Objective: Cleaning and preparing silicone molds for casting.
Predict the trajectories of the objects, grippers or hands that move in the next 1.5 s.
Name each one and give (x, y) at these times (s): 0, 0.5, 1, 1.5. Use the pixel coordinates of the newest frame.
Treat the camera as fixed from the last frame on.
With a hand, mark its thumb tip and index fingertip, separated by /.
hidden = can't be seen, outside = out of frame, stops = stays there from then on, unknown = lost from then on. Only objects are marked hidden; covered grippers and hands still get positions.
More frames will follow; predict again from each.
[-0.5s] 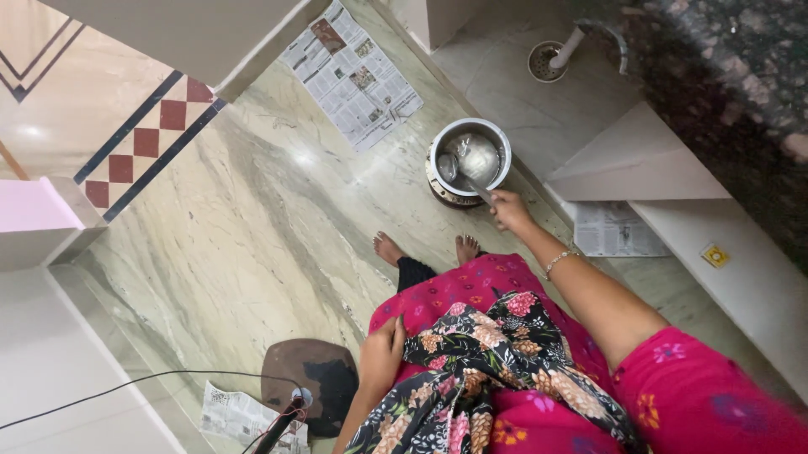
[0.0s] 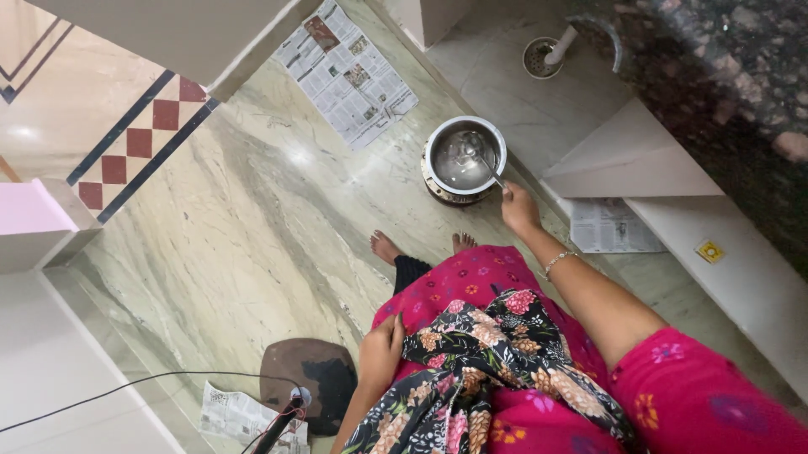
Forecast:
steel ladle: (489, 169) (482, 173) (467, 180) (490, 165)
right hand: (503, 189)/(502, 182) (499, 193)/(499, 187) (489, 198)/(486, 192) (504, 186)/(502, 179)

